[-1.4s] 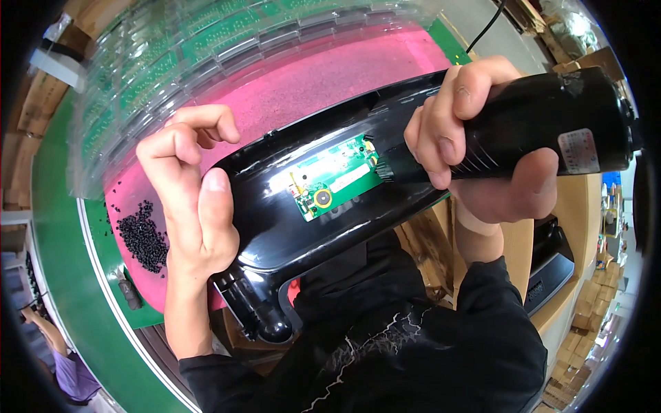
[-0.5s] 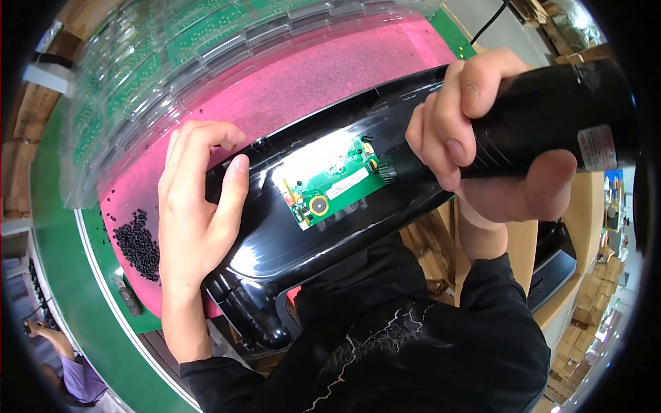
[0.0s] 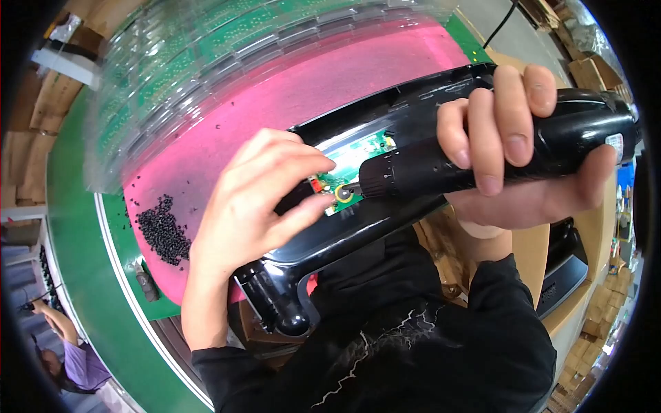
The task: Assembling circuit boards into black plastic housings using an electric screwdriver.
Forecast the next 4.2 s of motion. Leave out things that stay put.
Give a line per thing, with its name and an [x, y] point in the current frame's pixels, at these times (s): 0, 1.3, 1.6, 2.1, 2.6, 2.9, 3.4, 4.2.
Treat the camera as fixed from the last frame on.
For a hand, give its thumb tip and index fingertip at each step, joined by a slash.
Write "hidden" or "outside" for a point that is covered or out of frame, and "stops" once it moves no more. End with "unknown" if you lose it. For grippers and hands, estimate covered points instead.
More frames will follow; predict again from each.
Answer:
black electric screwdriver: [496, 150] [500, 196] [519, 214] [527, 121] [516, 113] [513, 97] [439, 41] [439, 41]
black plastic housing with fitted circuit board: [362, 181] [362, 181] [362, 181] [362, 181] [362, 181] [366, 180] [390, 186] [375, 170]
left hand: [323, 195]/[323, 166] [331, 205]/[327, 191] [342, 216]/[344, 193] [324, 191]/[329, 163] [303, 170]/[307, 143] [279, 153]/[273, 121] [298, 170]/[290, 154] [278, 175]/[268, 161]
right hand: [616, 174]/[545, 96] [566, 355]/[551, 200] [590, 301]/[540, 172] [573, 142]/[465, 79] [550, 150]/[436, 85] [553, 120]/[440, 78] unknown

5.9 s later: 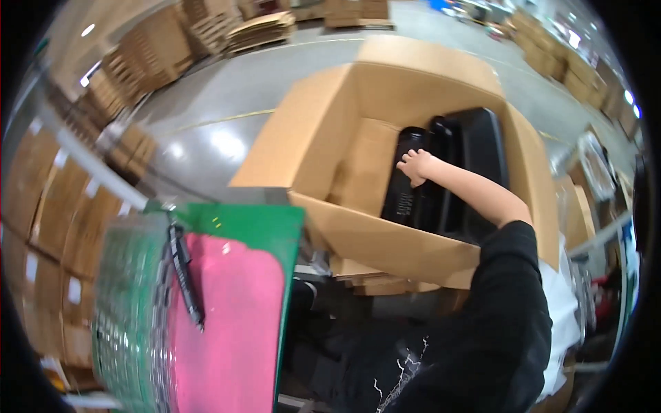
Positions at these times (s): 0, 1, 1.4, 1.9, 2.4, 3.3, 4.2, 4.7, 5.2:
black plastic housing: [406, 181] [421, 164] [282, 256] [260, 342] [272, 342] [263, 339] stops
green circuit board: hidden hidden hidden hidden hidden [175, 380] [239, 375] [234, 366] [233, 366]
left hand: outside [166, 393]/[149, 384] [195, 395]/[186, 385] [213, 385]/[204, 389] [219, 379]/[211, 382] [206, 403]/[195, 379] [259, 403]/[223, 380] [255, 396]/[220, 377] [253, 394]/[219, 378]
right hand: [414, 191]/[403, 168] [426, 104]/[412, 93] [236, 231]/[222, 232] [159, 353]/[155, 349] [107, 313]/[100, 310] [205, 380]/[150, 359] [267, 364]/[229, 342] [258, 347]/[224, 336] [262, 345]/[224, 335]

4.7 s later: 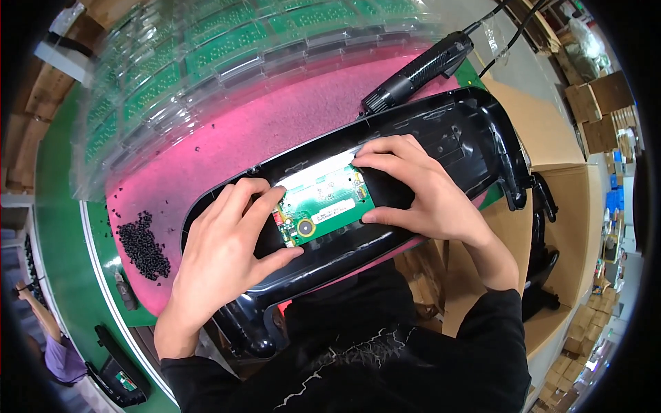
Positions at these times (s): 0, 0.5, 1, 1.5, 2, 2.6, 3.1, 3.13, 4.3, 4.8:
black electric screwdriver: [417, 74] [417, 74] [417, 74] [417, 74] [417, 74] [417, 74] [418, 43] [412, 39] [455, 245] [465, 235]
green circuit board: [323, 204] [322, 203] [326, 204] [322, 203] [323, 202] [310, 211] stops
small bunch of black screws: hidden hidden hidden hidden hidden hidden hidden hidden [239, 267] [228, 279]
left hand: [287, 254]/[278, 193] [290, 251]/[279, 193] [301, 247]/[286, 192] [294, 247]/[282, 192] [291, 250]/[283, 196] [154, 219]/[145, 201] [152, 211]/[151, 201] [152, 211]/[153, 201] [269, 243]/[260, 234] [284, 247]/[272, 224]
right hand: [372, 215]/[360, 162] [375, 216]/[360, 160] [384, 211]/[368, 161] [379, 209]/[363, 157] [379, 211]/[365, 158] [471, 65]/[470, 32] [429, 5]/outside [418, 4]/outside unknown

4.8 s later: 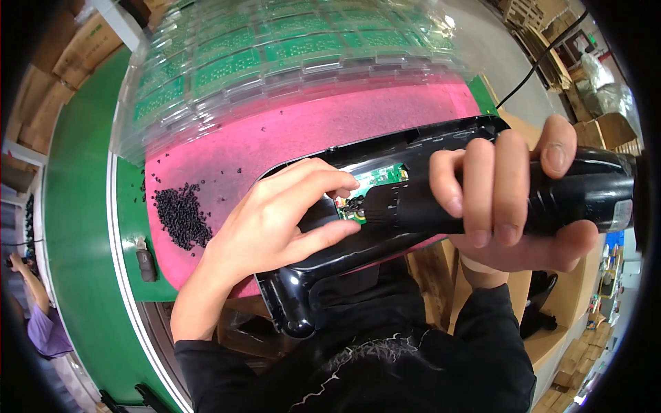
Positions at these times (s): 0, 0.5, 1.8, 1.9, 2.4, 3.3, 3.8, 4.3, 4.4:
black electric screwdriver: [501, 196] [521, 186] [489, 163] [485, 190] [484, 216] [473, 148] [451, 122] [441, 117] [450, 133]
small bunch of black screws: [353, 206] [414, 184] [384, 191] [369, 208] [350, 215] hidden hidden hidden hidden
left hand: [349, 219]/[345, 195] [317, 186]/[318, 179] [344, 228]/[338, 216] [348, 229]/[341, 215] [349, 223]/[347, 208] [315, 174]/[314, 172] [332, 199]/[324, 191] [335, 202]/[324, 195] [336, 204]/[326, 196]
right hand: [591, 255]/[563, 161] [578, 213]/[532, 132] [553, 169]/[504, 115] [586, 214]/[540, 139] [553, 311]/[538, 215] [495, 170]/[428, 107] [374, 164]/[364, 111] [360, 168]/[354, 121] [384, 176]/[373, 124]

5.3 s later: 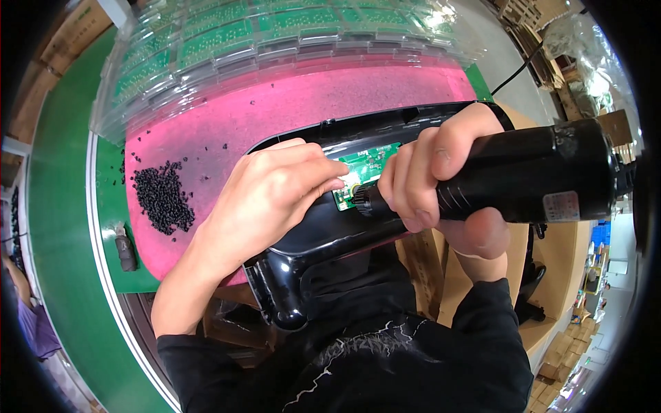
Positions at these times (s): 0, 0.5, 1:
black electric screwdriver: [491, 178] [456, 185] [462, 185]
left hand: [334, 187]/[341, 171] [327, 181]/[323, 170] [330, 196]/[324, 180]
right hand: [500, 230]/[441, 142] [454, 272]/[420, 173] [489, 264]/[430, 151]

